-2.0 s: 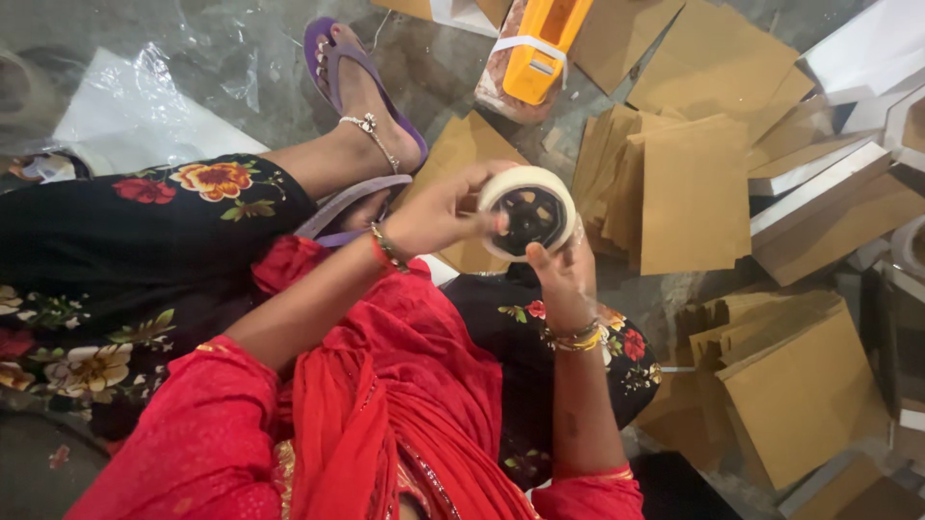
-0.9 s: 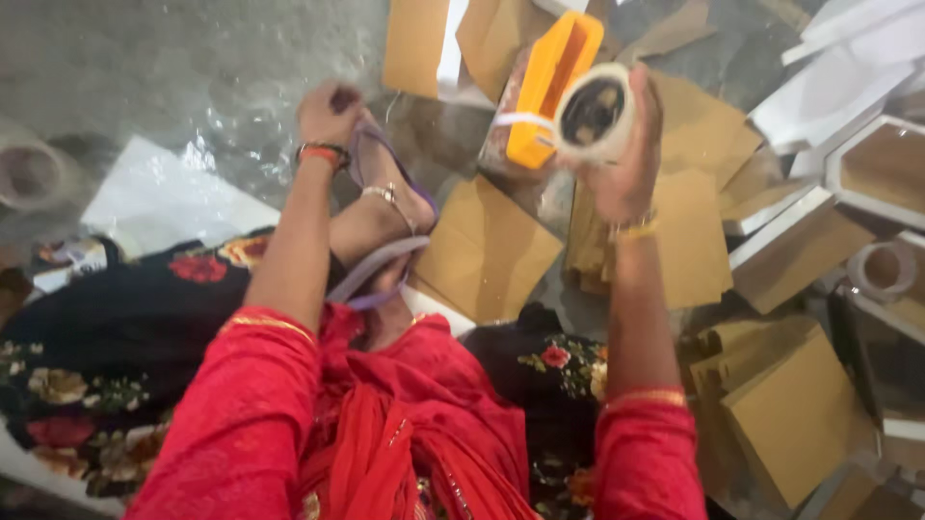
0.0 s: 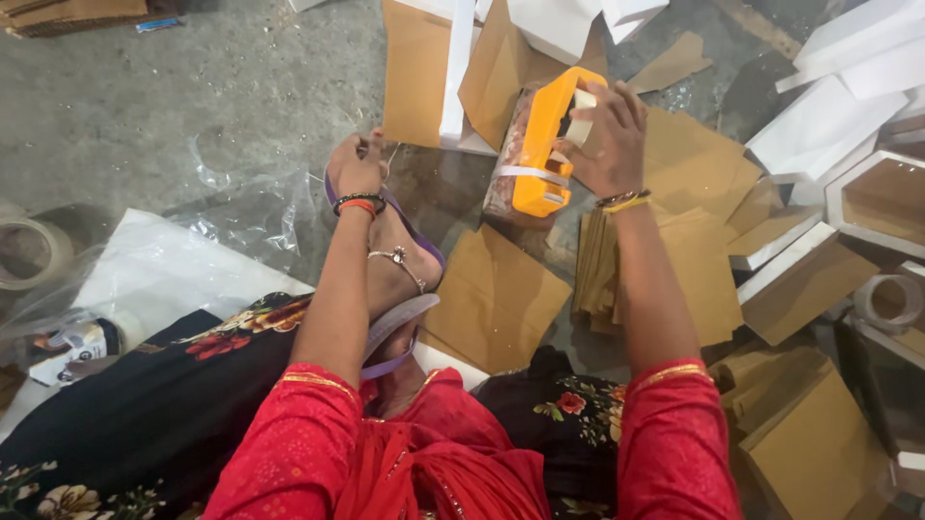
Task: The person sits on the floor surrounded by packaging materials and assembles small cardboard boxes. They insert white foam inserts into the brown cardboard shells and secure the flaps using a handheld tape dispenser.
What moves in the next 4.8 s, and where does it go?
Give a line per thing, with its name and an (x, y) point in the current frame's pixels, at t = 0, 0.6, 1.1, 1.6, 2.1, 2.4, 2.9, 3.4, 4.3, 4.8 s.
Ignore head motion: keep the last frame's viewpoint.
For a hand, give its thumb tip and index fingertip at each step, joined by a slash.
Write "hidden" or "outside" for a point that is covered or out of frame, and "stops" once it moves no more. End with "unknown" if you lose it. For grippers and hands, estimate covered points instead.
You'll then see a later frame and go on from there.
left hand: (380, 133)/(378, 151) (394, 155)/(387, 147) (397, 157)/(393, 151) (398, 160)/(394, 152) (396, 160)/(395, 151) (398, 161)/(395, 154) (399, 160)/(397, 152) (400, 164)/(398, 156) (390, 158)/(399, 145) (367, 160)/(351, 152)
right hand: (558, 141)/(581, 117) (536, 247)/(540, 243) (531, 232)/(541, 216) (524, 258)/(528, 255) (527, 219)/(560, 171) (526, 219)/(549, 174) (536, 234)/(557, 201) (557, 173)/(553, 179) (684, 317)/(696, 308) (732, 323)/(741, 318)

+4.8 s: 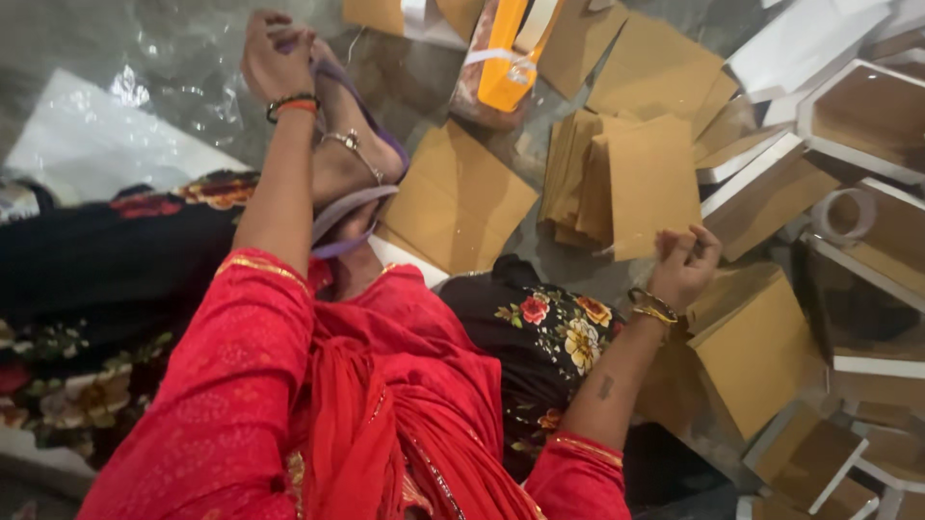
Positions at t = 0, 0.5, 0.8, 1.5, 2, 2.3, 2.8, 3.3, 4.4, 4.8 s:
brown cardboard box with white foam insert: (397, 16) (397, 16) (397, 16) (397, 16) (397, 16) (397, 16) (397, 16) outside (426, 29) (579, 212)
left hand: (306, 34)/(287, 22) (289, 37)/(288, 31) (302, 38)/(301, 25) (305, 13)/(297, 23) (312, 8)/(323, 34) (308, 13)/(302, 20) (312, 6)/(298, 9) outside (396, 110)/(397, 93) (500, 243)/(517, 194)
right hand: (686, 233)/(696, 229) (674, 217)/(693, 220) (663, 216)/(672, 217) (657, 206)/(665, 212) (657, 206)/(667, 210) (655, 204)/(663, 209) (653, 201)/(661, 205) (639, 205)/(646, 207) (586, 203)/(586, 189) (538, 226)/(507, 205)

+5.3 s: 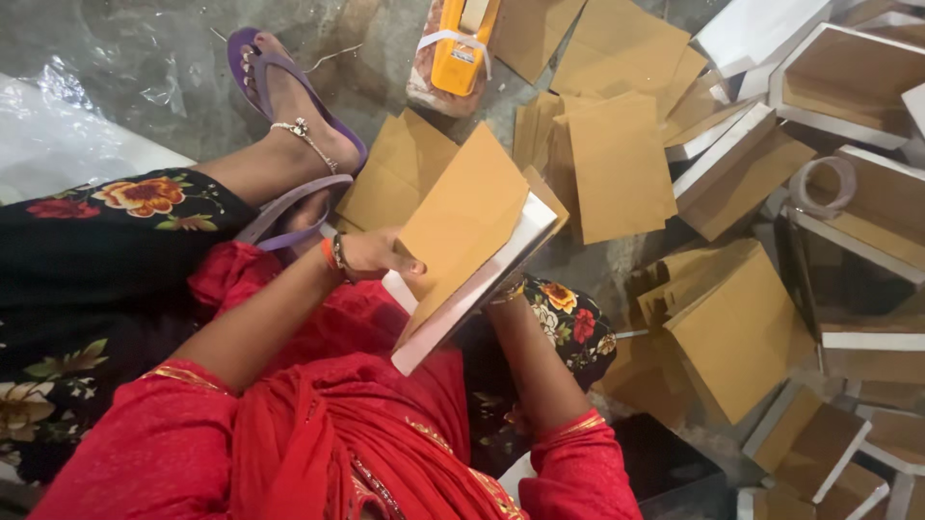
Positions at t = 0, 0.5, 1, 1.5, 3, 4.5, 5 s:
brown cardboard box with white foam insert: (470, 243) (478, 238) (458, 196) (432, 170) (407, 155) stops
left hand: (422, 271)/(448, 244) (417, 240)/(454, 189) (426, 197)/(455, 152) (417, 172)/(432, 120) (425, 149)/(430, 149) (184, 102)/(173, 94) (439, 109)/(452, 85)
right hand: (492, 205)/(456, 186) (587, 214)/(535, 177) (494, 200)/(500, 164) (478, 227)/(493, 156) (432, 154)/(425, 138) (473, 167)/(481, 141) (469, 163)/(480, 139)

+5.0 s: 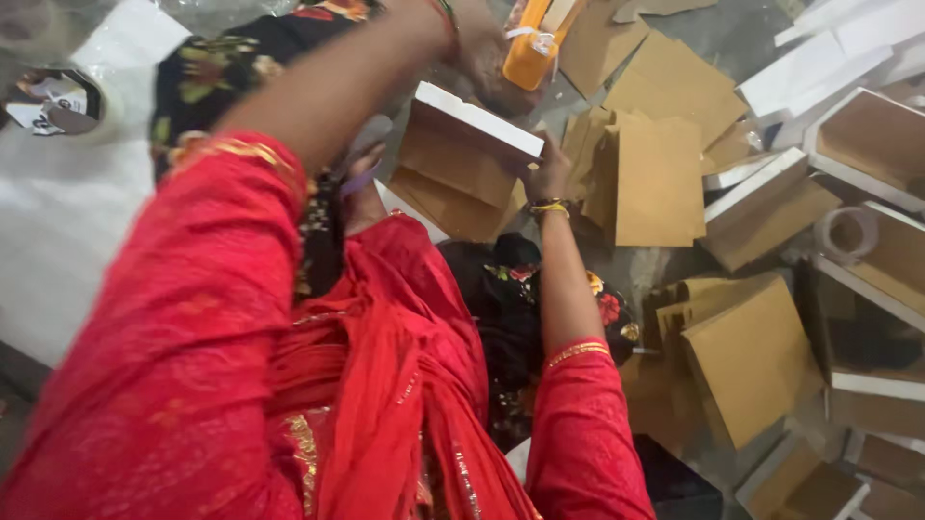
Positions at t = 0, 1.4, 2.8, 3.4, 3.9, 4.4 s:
brown cardboard box with white foam insert: (470, 142) (446, 101) (457, 96) (469, 136) (446, 125) (437, 113)
left hand: (500, 103)/(515, 84) (478, 93)/(503, 83) (485, 89)/(499, 73) (482, 144)/(505, 133) (475, 127)/(485, 65) (465, 148)/(470, 135)
right hand: (513, 160)/(528, 140) (546, 41)/(544, 72) (524, 66)/(530, 76) (513, 158)/(513, 136) (513, 150)/(498, 151) (536, 39)/(536, 48)

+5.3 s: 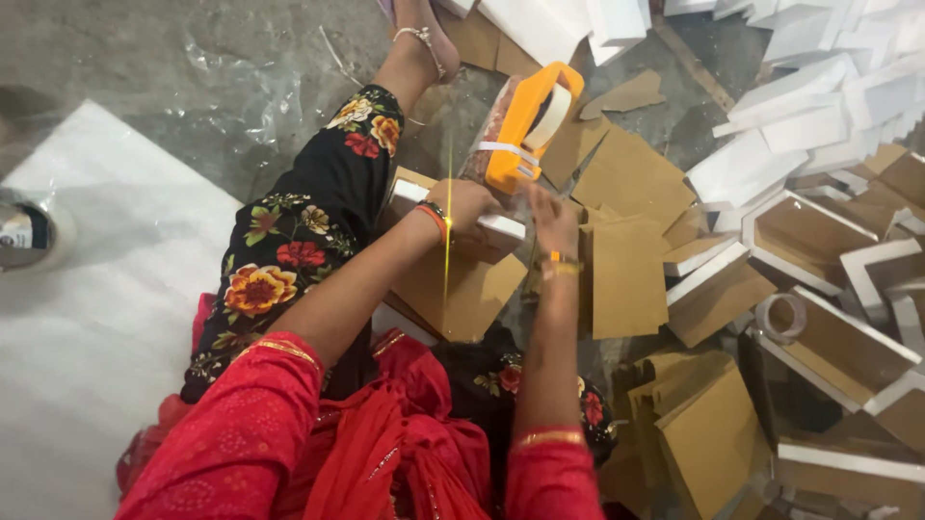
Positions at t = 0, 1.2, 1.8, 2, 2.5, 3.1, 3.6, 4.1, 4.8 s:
brown cardboard box with white foam insert: (455, 217) (451, 250) (493, 257) (500, 261) (517, 252) (516, 254) (531, 285) (535, 292) outside
left hand: (481, 239)/(496, 219) (429, 226)/(443, 171) (463, 227)/(481, 218) (468, 228)/(487, 214) (487, 235)/(488, 212) (471, 213)/(483, 202) (501, 263)/(511, 257) (501, 267)/(511, 263) (502, 264)/(500, 249)
right hand: (537, 192)/(529, 192) (477, 263)/(501, 230) (532, 143)/(533, 149) (507, 238)/(500, 247) (468, 254)/(483, 262) (511, 182)/(519, 187) (518, 282)/(525, 267) (546, 250)/(553, 246) (711, 293)/(706, 280)

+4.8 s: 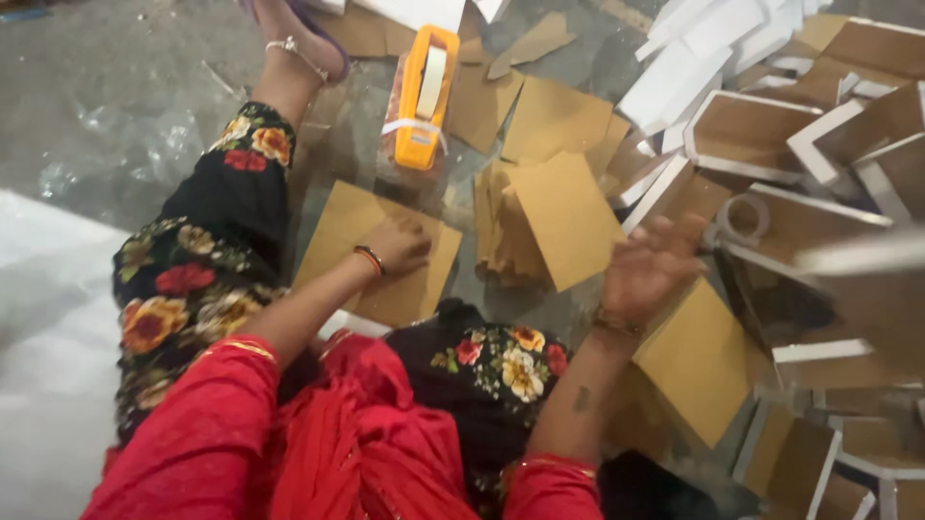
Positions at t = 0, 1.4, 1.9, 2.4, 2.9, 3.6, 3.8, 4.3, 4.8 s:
white foam insert: (665, 87) (400, 269) (344, 272) (344, 266) (377, 244) (392, 226) (387, 233) (388, 235) (398, 226)
brown cardboard sheet: (376, 253) (376, 253) (366, 212) (377, 227) hidden hidden hidden hidden hidden
brown cardboard sheet: (567, 220) (567, 220) (567, 220) (567, 220) (541, 205) (383, 280) (382, 270) (376, 267) (374, 259)
left hand: (425, 262)/(421, 248) (340, 185)/(338, 180) (352, 181)/(362, 173) (368, 221)/(366, 213) (358, 233)/(378, 212) (372, 223)/(374, 215) (382, 231)/(389, 223) (356, 245)/(404, 222) (357, 241)/(389, 215)
right hand: (623, 233)/(618, 221) (459, 291)/(460, 255) (380, 269)/(397, 249) (370, 261)/(384, 229) (498, 223)/(544, 198) (403, 312)/(383, 275) (392, 301)/(375, 267) (412, 273)/(417, 270) (437, 245)/(450, 219)

